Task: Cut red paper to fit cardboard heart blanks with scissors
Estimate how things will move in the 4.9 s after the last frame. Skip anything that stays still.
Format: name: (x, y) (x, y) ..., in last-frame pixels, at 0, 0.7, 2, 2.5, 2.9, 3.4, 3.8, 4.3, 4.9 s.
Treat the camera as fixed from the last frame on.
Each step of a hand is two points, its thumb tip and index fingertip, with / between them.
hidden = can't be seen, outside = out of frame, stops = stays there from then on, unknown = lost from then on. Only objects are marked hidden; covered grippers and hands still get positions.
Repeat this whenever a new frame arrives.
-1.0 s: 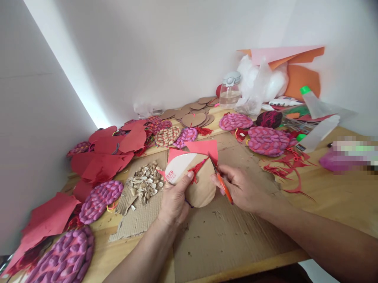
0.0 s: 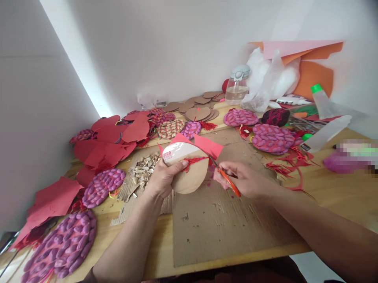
cardboard heart with red paper backing and tassel: (187, 166) (189, 167) (189, 169) (190, 170) (192, 173) (193, 173) (194, 174) stops
left hand: (190, 163)/(185, 151) (192, 165)/(186, 152) (192, 170)/(188, 156) (193, 169)/(189, 156) (195, 173)/(192, 159) (195, 173)/(193, 159) (197, 174)/(194, 160) (198, 178)/(196, 165) (199, 177)/(197, 164)
right hand: (212, 180)/(225, 182) (212, 182)/(229, 182) (213, 184)/(230, 184) stops

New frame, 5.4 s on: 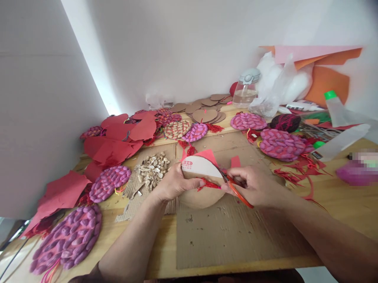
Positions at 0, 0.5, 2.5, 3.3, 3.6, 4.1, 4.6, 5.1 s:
cardboard heart with red paper backing and tassel: (201, 181) (202, 182) hidden (206, 197) (208, 200) (209, 205) (209, 205) (208, 196)
orange-handled scissors: (232, 186) (231, 186) (233, 190) (236, 194) (238, 196) (240, 198) (240, 193) (234, 180)
right hand: (222, 191)/(238, 191) (222, 191)/(237, 192) (225, 198)/(242, 194) (229, 203)/(251, 195) (228, 204)/(249, 198) (232, 208)/(252, 199) (234, 205)/(257, 194) (225, 197)/(236, 188)

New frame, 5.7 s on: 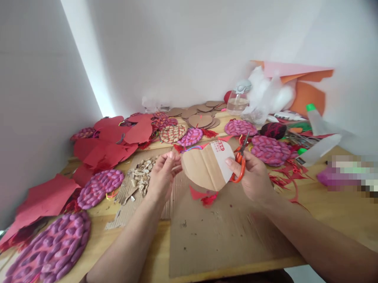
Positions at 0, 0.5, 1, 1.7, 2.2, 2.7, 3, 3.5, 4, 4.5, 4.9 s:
cardboard heart with red paper backing and tassel: (208, 166) (195, 165) (192, 165) (193, 166) (190, 165) (192, 165) (192, 166) (188, 163) (191, 165) stops
orange-handled scissors: (240, 159) (230, 169) (223, 176) (226, 175) stops
left hand: (177, 154)/(178, 156) (196, 169)/(191, 159) (192, 166)/(187, 157) (192, 167)/(186, 158) (191, 164)/(184, 155) (191, 165)/(184, 156) (192, 165)/(184, 156) (189, 163)/(178, 152) (190, 164)/(180, 153) stops
right hand: (224, 163)/(230, 163) (216, 174)/(222, 171) (214, 185)/(228, 185) (217, 176)/(231, 183) (217, 179)/(231, 185) (216, 177)/(233, 184) (215, 177)/(232, 185) (217, 178)/(232, 185) (218, 177)/(232, 184) stops

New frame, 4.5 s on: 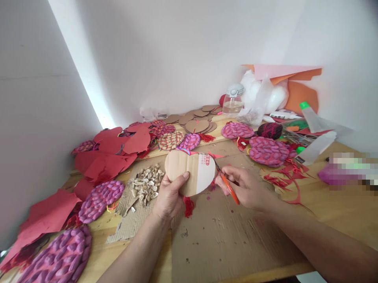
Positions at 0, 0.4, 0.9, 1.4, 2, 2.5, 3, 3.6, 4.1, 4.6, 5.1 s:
right hand: (216, 182)/(230, 188) (217, 181)/(230, 190) (215, 185)/(232, 189) (216, 186)/(231, 192) (217, 191)/(234, 192) (214, 191)/(229, 194) (215, 188)/(232, 194) (214, 185)/(229, 191) stops

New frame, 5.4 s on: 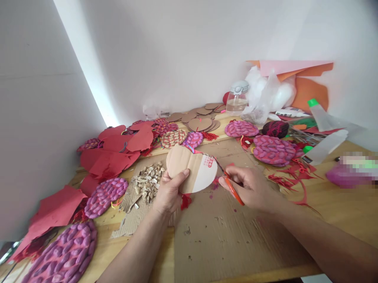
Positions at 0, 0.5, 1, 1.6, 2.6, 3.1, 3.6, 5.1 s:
cardboard heart with red paper backing and tassel: (191, 169) (191, 169) (190, 170) (191, 171) (190, 171) (199, 178) (190, 163) (191, 164)
left hand: (190, 170)/(181, 158) (190, 170)/(182, 158) (188, 171)/(181, 158) (190, 172)/(182, 159) (189, 172)/(182, 159) (196, 178)/(193, 170) (193, 172)/(189, 163) (194, 171)/(186, 159)
right hand: (218, 184)/(235, 189) (219, 184)/(237, 189) (218, 185)/(235, 191) (218, 185)/(235, 193) (218, 185)/(235, 192) (215, 185)/(220, 182) (214, 183)/(227, 187) (213, 183)/(230, 191)

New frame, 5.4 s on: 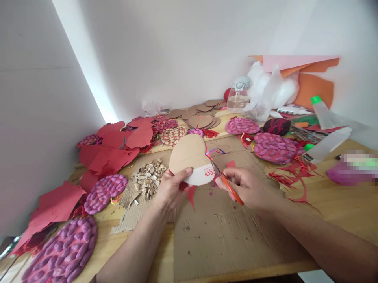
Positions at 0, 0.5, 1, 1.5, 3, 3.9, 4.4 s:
cardboard heart with red paper backing and tassel: (191, 161) (191, 161) (192, 162) (192, 163) (197, 165) (208, 169) (204, 165)
orange-handled scissors: (224, 179) (226, 182) (227, 182) (228, 183) (239, 157) (202, 199) (204, 206)
left hand: (193, 169)/(188, 156) (192, 170)/(188, 156) (193, 171)/(190, 159) (193, 172)/(191, 166) (196, 171)/(196, 166) (207, 177)/(205, 176) (197, 170)/(195, 176)
right hand: (213, 183)/(230, 189) (214, 185)/(231, 191) (214, 186)/(232, 191) (215, 186)/(234, 191) (223, 165)/(232, 162) (209, 201)/(203, 200) (208, 206)/(201, 202)

